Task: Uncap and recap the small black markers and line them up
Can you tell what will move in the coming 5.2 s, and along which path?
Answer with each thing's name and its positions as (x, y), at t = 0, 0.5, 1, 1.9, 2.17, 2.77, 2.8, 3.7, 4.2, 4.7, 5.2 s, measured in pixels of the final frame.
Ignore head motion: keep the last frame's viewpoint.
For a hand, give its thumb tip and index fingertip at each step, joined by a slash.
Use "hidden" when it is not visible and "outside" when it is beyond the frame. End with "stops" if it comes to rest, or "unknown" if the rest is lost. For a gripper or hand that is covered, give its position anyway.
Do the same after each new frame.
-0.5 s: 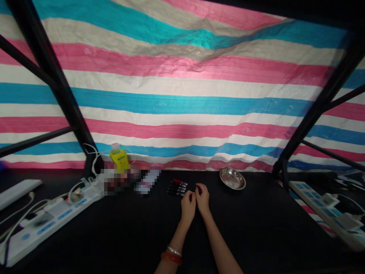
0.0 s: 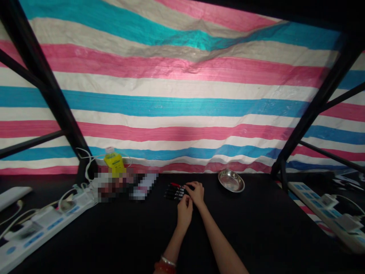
red marker: (178, 186) (183, 184) (191, 189) (191, 194) (190, 195) (184, 185) (183, 184) (179, 182) stops
red marker cap: (184, 187) (188, 186) (196, 190) (195, 192) (195, 191) (196, 188) (196, 188) hidden hidden hidden (203, 190)
left hand: (191, 198)/(192, 202) (189, 198)/(190, 199) (188, 196)/(179, 188) (192, 200)/(193, 194) (191, 199)/(195, 196) (183, 187)/(186, 184) (182, 185)/(185, 183) (176, 182)/(180, 183) (201, 196)/(206, 191) (194, 195)/(199, 189) (193, 198)/(198, 193)
right hand: (186, 187)/(186, 185) (189, 185)/(188, 186) (198, 189)/(198, 188) (196, 189)/(195, 189) (197, 189)/(196, 189) (197, 190)/(197, 187) (197, 190)/(197, 187) (199, 188)/(199, 186) (199, 187)/(197, 186) (197, 191)/(195, 189) (203, 193)/(201, 189)

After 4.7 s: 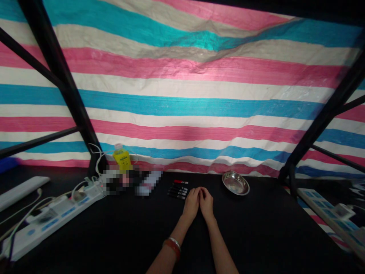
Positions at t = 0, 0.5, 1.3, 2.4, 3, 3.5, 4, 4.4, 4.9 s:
black marker: (180, 188) (180, 188) (180, 188) (180, 188) (182, 187) (189, 187) (191, 190) (192, 190) (189, 187)
left hand: (198, 195)/(202, 188) (196, 197)/(201, 193) (196, 197)/(202, 193) (186, 189)/(175, 178) (185, 186)/(173, 179) (193, 194)/(190, 181) (196, 196)/(195, 185) (192, 195)/(195, 183) (188, 190)/(190, 183)

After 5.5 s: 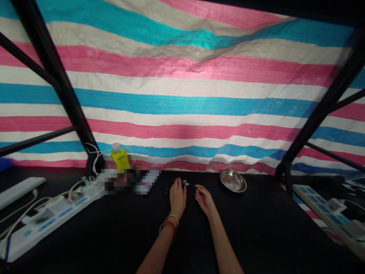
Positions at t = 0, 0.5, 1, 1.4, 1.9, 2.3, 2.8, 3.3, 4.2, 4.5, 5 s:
black marker cap: (196, 186) (199, 187) (200, 186) (199, 186) (199, 187) (201, 188) (203, 189) (206, 190) (197, 193) stops
left hand: (184, 186)/(181, 178) (183, 187)/(178, 180) (184, 188)/(182, 185) (184, 187)/(183, 184) (185, 187)/(182, 181) (193, 193)/(196, 186) (197, 198)/(201, 196) (196, 196)/(199, 195) (186, 189)/(187, 182) (183, 187)/(172, 181) (182, 187)/(170, 180)
right hand: (198, 189)/(197, 186) (201, 189)/(200, 187) (201, 189)/(201, 187) (201, 189)/(200, 187) (201, 189)/(200, 188) (197, 191)/(196, 191) (202, 193)/(199, 191) (208, 192)/(208, 189) (205, 192)/(205, 188) stops

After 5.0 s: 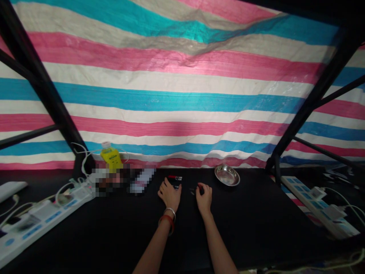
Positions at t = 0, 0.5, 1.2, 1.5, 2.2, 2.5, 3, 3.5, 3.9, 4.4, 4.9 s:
black marker: (175, 186) (183, 185) (186, 188) (188, 187) (184, 184) (182, 182) (178, 180) (174, 179) (176, 182) stops
left hand: (178, 184)/(166, 178) (188, 188)/(181, 176) (193, 194)/(189, 180) (189, 192)/(190, 180) (183, 186)/(185, 178) (182, 185)/(182, 177) (177, 182)/(177, 176) (172, 182)/(172, 176) (176, 185)/(176, 180) stops
right hand: (199, 188)/(198, 184) (191, 186)/(188, 186) (191, 187)/(188, 189) (194, 184)/(192, 187) (193, 186)/(191, 186) (193, 186)/(191, 186) (193, 185)/(191, 186) stops

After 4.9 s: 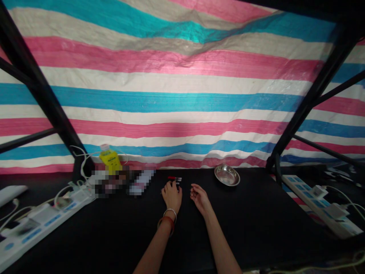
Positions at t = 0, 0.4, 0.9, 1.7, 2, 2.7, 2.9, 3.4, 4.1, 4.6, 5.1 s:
black marker cap: (192, 186) (191, 186) (195, 186) (200, 185) (195, 188) hidden hidden hidden hidden hidden hidden
left hand: (177, 187)/(175, 182) (178, 187)/(178, 182) (192, 195)/(196, 189) (190, 190)/(192, 189) (190, 192)/(192, 190) (176, 187)/(170, 179) (175, 187)/(166, 181) (179, 188)/(167, 182) (177, 188)/(167, 181) (176, 187)/(166, 181) (176, 186)/(163, 181)
right hand: (193, 188)/(193, 186) (193, 188)/(192, 186) (195, 188)/(192, 187) (200, 187)/(199, 185) (197, 191)/(196, 187) (196, 192)/(192, 189) (196, 191)/(192, 189) (186, 185)/(183, 177) (183, 182)/(182, 174) (184, 182)/(182, 176) (189, 190)/(185, 188)

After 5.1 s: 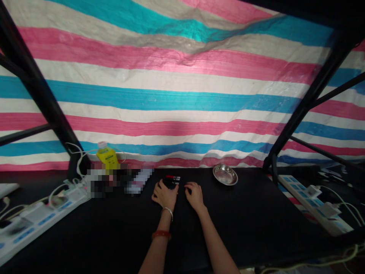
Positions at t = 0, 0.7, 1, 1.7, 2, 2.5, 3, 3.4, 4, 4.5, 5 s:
black marker: (172, 189) (172, 190) (172, 190) (177, 187) (178, 187) (180, 187) (179, 186) (178, 184) (172, 182) stops
black marker cap: hidden hidden hidden (182, 189) (180, 186) (183, 186) (183, 186) (184, 186) (186, 185) (193, 184) (194, 182)
left hand: (174, 185)/(162, 180) (177, 189)/(164, 180) (175, 188)/(164, 181) (182, 188)/(176, 178) (180, 189)/(177, 179) (186, 192)/(183, 180) (186, 191)/(179, 178) (185, 191)/(177, 177) (177, 186)/(167, 177) (174, 185)/(166, 181) (174, 187)/(169, 183)
right hand: (187, 189)/(184, 187) (186, 191)/(184, 188) (187, 190)/(184, 186) (187, 186)/(185, 185) (180, 188)/(179, 187) (185, 186)/(184, 186) (186, 186)/(184, 186) (186, 185)/(185, 185) (188, 186)/(187, 185) (195, 185)/(194, 183) (195, 184)/(194, 183)

